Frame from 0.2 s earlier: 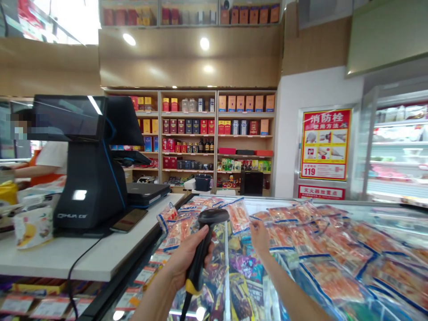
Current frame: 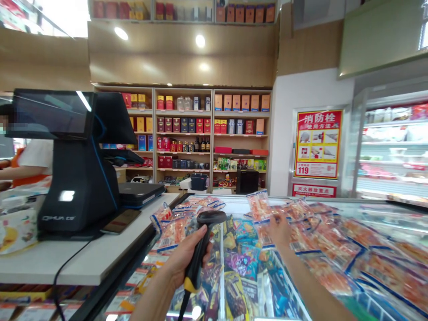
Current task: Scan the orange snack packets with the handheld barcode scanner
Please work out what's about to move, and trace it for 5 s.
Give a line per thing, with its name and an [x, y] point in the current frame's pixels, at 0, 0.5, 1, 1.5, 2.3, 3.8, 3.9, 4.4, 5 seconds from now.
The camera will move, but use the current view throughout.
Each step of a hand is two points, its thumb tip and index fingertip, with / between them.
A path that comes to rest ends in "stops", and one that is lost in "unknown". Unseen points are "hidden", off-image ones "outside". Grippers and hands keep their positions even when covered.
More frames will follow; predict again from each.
black and yellow barcode scanner: [201, 244] [209, 244] [141, 264] [152, 265] [194, 249] hidden [166, 244] [181, 260] [200, 265]
orange snack packet with blue edges: [259, 207] [291, 213] hidden hidden hidden hidden hidden hidden hidden
orange snack packet with blue edges: hidden hidden [197, 226] [200, 218] [252, 199] hidden hidden hidden hidden
orange snack packet with blue edges: hidden hidden hidden hidden hidden [199, 211] [198, 213] [230, 227] [241, 216]
left hand: [207, 226]/[213, 235] [212, 227]/[219, 237] [149, 244]/[154, 254] [157, 245]/[166, 254] [199, 231]/[206, 239] unknown
right hand: [272, 216]/[272, 216] [296, 213]/[301, 206] [192, 235]/[194, 237] [210, 222]/[208, 224] [264, 207]/[263, 208] [207, 213]/[208, 217] [206, 219]/[207, 223] [242, 227]/[241, 227] [252, 220]/[252, 220]

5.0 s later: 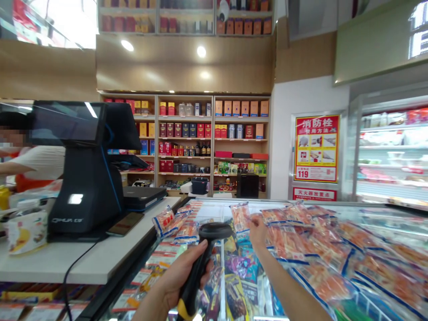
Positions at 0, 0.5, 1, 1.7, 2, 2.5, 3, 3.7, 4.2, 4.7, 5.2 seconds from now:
black and yellow barcode scanner: [202, 261] [214, 250] [238, 260] [183, 259] [175, 261] [198, 263] [187, 259] [148, 263] [152, 263] [171, 259] [195, 258]
orange snack packet with blue edges: [241, 218] [263, 210] [312, 233] hidden hidden hidden hidden hidden hidden hidden hidden
orange snack packet with blue edges: hidden hidden hidden [211, 231] [208, 236] [234, 218] [240, 227] hidden hidden hidden hidden
orange snack packet with blue edges: hidden hidden hidden hidden hidden hidden hidden [188, 232] [189, 232] [218, 218] [234, 213]
left hand: [207, 240]/[215, 253] [218, 232]/[225, 243] [242, 240]/[248, 253] [189, 241]/[195, 250] [181, 241]/[188, 249] [202, 242]/[210, 254] [192, 240]/[199, 248] [155, 244]/[162, 252] [159, 243]/[165, 253] [176, 241]/[185, 249] [198, 239]/[206, 248]
right hand: [252, 222]/[251, 222] [274, 214]/[273, 213] [327, 240]/[327, 235] [220, 239]/[224, 234] [219, 234]/[219, 236] [244, 225]/[242, 226] [248, 227]/[248, 227] [195, 233]/[198, 240] [197, 232]/[197, 239] [227, 225]/[225, 226] [243, 221]/[240, 222]

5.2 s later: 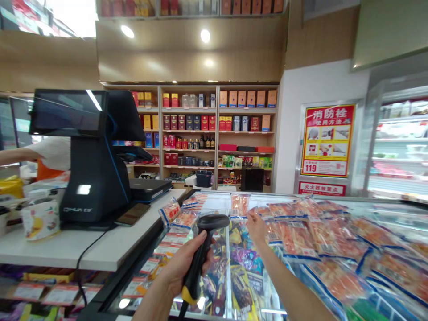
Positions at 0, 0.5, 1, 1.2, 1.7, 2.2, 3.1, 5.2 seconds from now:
black and yellow barcode scanner: [202, 251] [174, 247] [128, 261] [123, 263] [150, 256] [185, 253] [175, 250] [194, 242]
orange snack packet with blue edges: [240, 206] [267, 209] hidden hidden hidden hidden hidden hidden
orange snack packet with blue edges: hidden hidden [183, 223] [184, 221] [207, 212] [232, 208] [246, 219] hidden
orange snack packet with blue edges: hidden [191, 203] [191, 203] [191, 203] [191, 203] [191, 203] [191, 203] [257, 191]
left hand: [205, 232]/[214, 241] [180, 230]/[189, 236] [137, 239]/[147, 245] [133, 241]/[142, 249] [155, 238]/[163, 248] [191, 233]/[200, 243] [181, 232]/[187, 243] [200, 224]/[205, 236]
right hand: [249, 214]/[247, 215] [268, 210]/[272, 203] [188, 235]/[191, 242] [190, 227]/[193, 232] [217, 221]/[214, 222] [243, 220]/[240, 220] [250, 209]/[251, 205] [263, 205]/[265, 203]

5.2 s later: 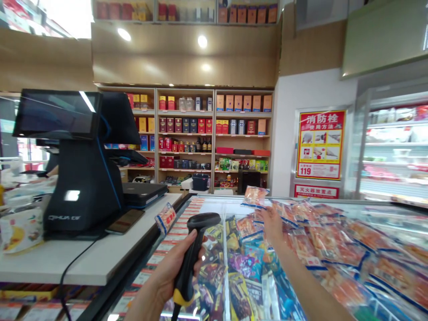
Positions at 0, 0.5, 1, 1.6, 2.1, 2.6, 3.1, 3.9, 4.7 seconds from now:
black and yellow barcode scanner: [191, 252] [205, 253] [142, 265] [112, 280] [169, 275] [187, 274] [136, 287] [95, 320] [185, 298]
orange snack packet with blue edges: [166, 217] [166, 217] [166, 217] [174, 218] [217, 211] [234, 228] [242, 235] stops
brown snack packet with yellow-orange edges: [152, 286] [152, 286] [152, 286] [152, 286] [152, 286] [152, 286] [152, 286] [141, 309] [228, 248]
left hand: [198, 232]/[203, 246] [210, 233]/[217, 242] [148, 245]/[157, 251] [119, 254]/[130, 261] [173, 250]/[184, 258] [194, 252]/[200, 262] [145, 263]/[156, 270] [106, 286]/[125, 292] [188, 270]/[203, 279]

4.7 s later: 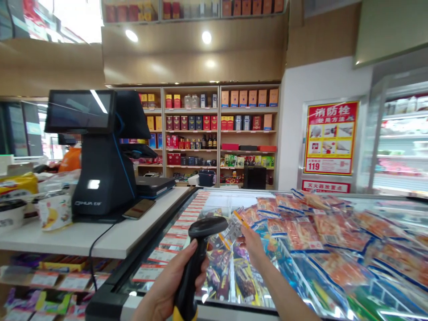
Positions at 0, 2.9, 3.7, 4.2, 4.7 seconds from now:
black and yellow barcode scanner: [195, 263] [253, 228] [251, 238] [250, 225] [290, 216]
orange snack packet with blue edges: [249, 216] [237, 221] [218, 205] [212, 204] [195, 212]
brown snack packet with yellow-orange edges: [233, 229] hidden hidden hidden [263, 239]
left hand: [196, 241]/[209, 250] [231, 216]/[232, 220] [216, 210]/[218, 208] [209, 210]/[210, 209] [187, 214]/[183, 213]
right hand: [241, 226]/[239, 228] [252, 217]/[245, 217] [248, 224]/[245, 236] [247, 211]/[241, 217] [285, 205]/[283, 211]

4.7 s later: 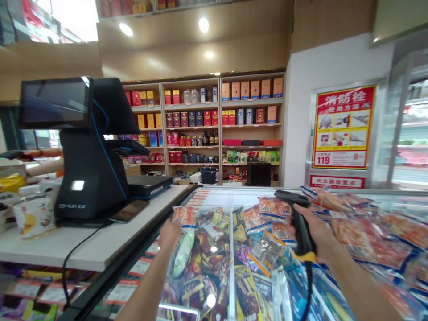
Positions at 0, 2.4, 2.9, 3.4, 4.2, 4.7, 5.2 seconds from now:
black and yellow barcode scanner: [301, 223] [254, 245] [267, 235] [298, 225] [284, 235] [267, 244] [276, 238]
orange snack packet with blue edges: [184, 217] [170, 221] stops
brown snack packet with yellow-orange edges: [265, 251] [212, 215] hidden hidden [188, 225] stops
orange snack packet with blue edges: [255, 219] [255, 219] [255, 219] [255, 219] [230, 216] [222, 209] [210, 209]
left hand: [178, 217]/[174, 215] [214, 216]/[215, 215] unknown
right hand: [293, 208]/[291, 216] [248, 225]/[241, 240] [262, 217]/[255, 225] [290, 209]/[290, 219] [276, 217]/[269, 223] [262, 225]/[253, 231] [269, 219]/[263, 228]

